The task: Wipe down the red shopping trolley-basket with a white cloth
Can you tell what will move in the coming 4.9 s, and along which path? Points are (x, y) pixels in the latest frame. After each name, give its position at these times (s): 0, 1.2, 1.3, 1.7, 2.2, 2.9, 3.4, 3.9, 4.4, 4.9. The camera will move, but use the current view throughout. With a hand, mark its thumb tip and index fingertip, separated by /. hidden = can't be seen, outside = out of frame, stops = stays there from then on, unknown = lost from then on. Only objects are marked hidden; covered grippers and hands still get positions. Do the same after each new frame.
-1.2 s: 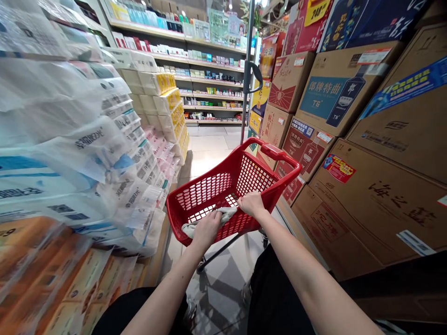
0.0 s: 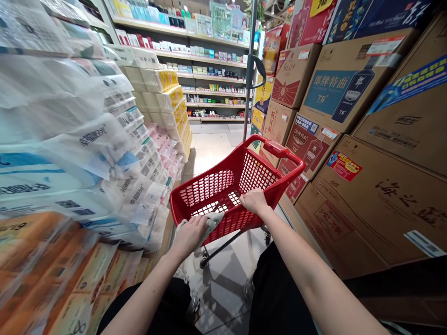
white cloth: (204, 224) (192, 228) (192, 228) (203, 224) (224, 223) (214, 244) (210, 247) (210, 246) (212, 245) (216, 243)
left hand: (207, 226)/(208, 223) (192, 236)/(195, 232) (191, 235)/(196, 231) (204, 231)/(207, 229) (224, 234)/(230, 226) (212, 247)/(210, 236) unknown
right hand: (243, 195)/(247, 200) (243, 196)/(247, 200) (243, 195)/(246, 198) (244, 191)/(246, 191) (245, 195)/(244, 195) (218, 226)/(222, 234) (219, 228)/(224, 235) (219, 229)/(225, 236) (226, 228)/(227, 237) (248, 206)/(259, 191)

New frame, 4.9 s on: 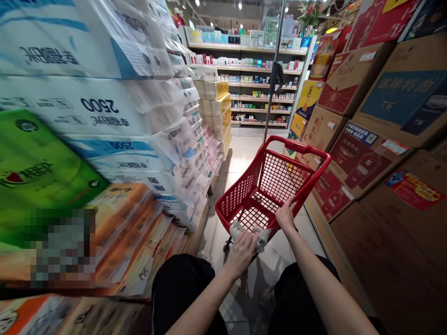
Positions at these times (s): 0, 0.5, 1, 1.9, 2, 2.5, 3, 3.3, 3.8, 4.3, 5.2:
white cloth: (249, 236) (235, 228) (239, 234) (253, 230) (252, 227) (242, 218) (244, 212) (244, 209) (245, 218) (240, 199) (238, 204)
left hand: (253, 247)/(260, 234) (234, 229)/(240, 223) (241, 237)/(247, 231) (250, 237)/(259, 230) (245, 234)/(256, 228) (239, 217)/(235, 204) unknown
right hand: (282, 209)/(296, 197) (285, 208)/(298, 194) (285, 207)/(296, 193) (297, 216)/(302, 202) (296, 215)/(301, 202) (292, 215)/(295, 201) (297, 215)/(300, 202) (296, 215)/(298, 202) (298, 214)/(299, 201) (296, 215)/(297, 200) (292, 210)/(294, 194)

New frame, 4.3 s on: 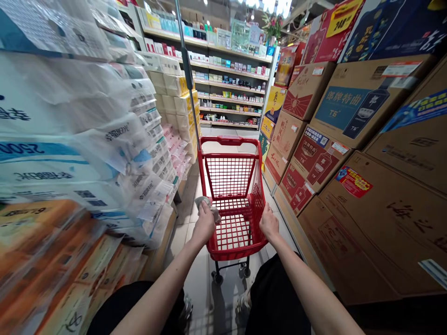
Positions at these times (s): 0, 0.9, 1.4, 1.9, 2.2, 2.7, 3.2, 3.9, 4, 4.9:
white cloth: (207, 207) (205, 214) (206, 212) (230, 234) (226, 237) (226, 236) (218, 237) (218, 234) (218, 234) (218, 222)
left hand: (210, 219)/(206, 201) (212, 224)/(211, 210) (212, 225)/(217, 212) (236, 240)/(241, 227) (232, 241)/(236, 235) (240, 240)/(240, 233) (222, 242)/(227, 237) (209, 245)/(224, 238) (211, 244)/(224, 234) (212, 233)/(215, 216)
right hand: (266, 216)/(266, 202) (262, 213)/(264, 196) (260, 210)/(261, 192) (259, 211)/(260, 193) (259, 211)/(261, 194) (262, 209)/(260, 194) (251, 211)/(247, 210) (251, 218)/(249, 219) (249, 218)/(248, 218) (241, 227)/(246, 235)

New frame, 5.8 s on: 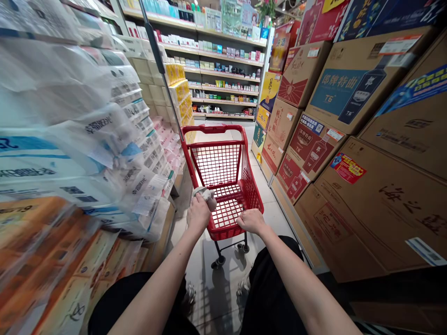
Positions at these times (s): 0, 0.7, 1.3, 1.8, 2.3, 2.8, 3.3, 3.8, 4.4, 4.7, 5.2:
white cloth: (205, 198) (214, 207) (223, 225) (222, 224) (222, 218) (221, 207) (234, 218) (226, 213) (222, 208) (231, 215) (236, 212)
left hand: (203, 203)/(199, 193) (210, 213)/(214, 203) (217, 232)/(228, 226) (217, 227)/(225, 221) (221, 216)/(226, 215) (215, 202)/(220, 199) (232, 218)/(235, 216) (222, 207)/(223, 207) (213, 202)/(216, 200) (225, 209)/(227, 208) (228, 206)/(231, 205)
right hand: (240, 217)/(245, 223) (249, 214)/(253, 219) (251, 214)/(255, 219) (250, 214)/(253, 220) (243, 212)/(245, 217) (247, 211)/(248, 219) (251, 210)/(252, 218) (254, 211)/(255, 220) (257, 211)/(259, 221) (260, 212)/(262, 221) (259, 206)/(260, 217)

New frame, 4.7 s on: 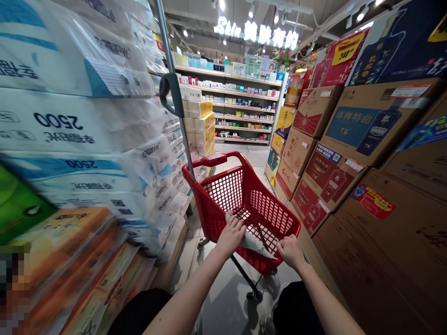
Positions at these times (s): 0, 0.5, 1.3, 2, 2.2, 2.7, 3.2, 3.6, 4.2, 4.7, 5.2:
white cloth: (249, 240) (254, 238) (238, 226) (254, 240) (253, 235) (246, 231) (258, 237) (249, 233) (264, 231) (276, 233) (281, 238)
left hand: (243, 233)/(245, 232) (247, 230)/(249, 229) (229, 222)/(235, 217) (255, 235)/(259, 227) (236, 225)/(238, 219) (228, 220)/(228, 219) (233, 220)/(230, 221) (233, 221)/(231, 221) (244, 221)/(240, 221) (244, 219)/(238, 218) (241, 221)/(229, 219)
right hand: (278, 241)/(280, 251) (277, 233)/(278, 246) (274, 237)/(277, 248) (259, 239)/(257, 228) (264, 239)/(260, 232) (250, 233)/(249, 224) (261, 236)/(262, 230) (261, 235)/(251, 224) (258, 228)/(254, 220) (261, 228)/(264, 224) (271, 234)/(272, 230)

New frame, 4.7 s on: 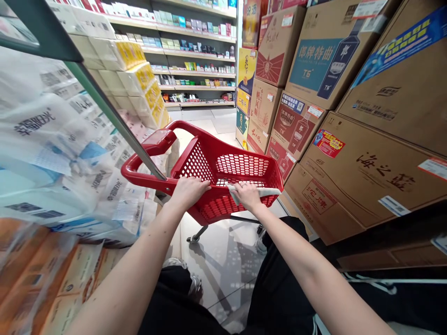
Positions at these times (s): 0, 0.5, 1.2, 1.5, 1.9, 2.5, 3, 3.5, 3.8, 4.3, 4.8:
red shopping trolley-basket: (210, 177) (208, 181) (203, 180) (202, 181) (200, 179) (196, 180) (199, 182) stops
white cloth: (247, 193) (253, 196) (242, 195) (257, 193) (241, 191) (251, 187) (238, 190) (243, 191) (251, 189) (224, 194) (236, 193)
left hand: (211, 188)/(205, 188) (209, 190)/(196, 191) (206, 192)/(195, 193) (206, 193)/(193, 194) (206, 190)/(195, 192) (206, 189)/(195, 192) (208, 191)/(197, 192) (209, 192)/(197, 193) (209, 191)/(197, 193) (207, 192)/(195, 194) (205, 193)/(194, 195)
right hand: (232, 192)/(235, 188) (242, 194)/(244, 191) (227, 193)/(230, 191) (246, 193)/(244, 186) (226, 192)/(223, 184) (247, 185)/(243, 180) (229, 189)/(224, 183) (236, 190)/(232, 183) (243, 188)/(242, 182) (214, 194)/(211, 186) (230, 193)/(226, 187)

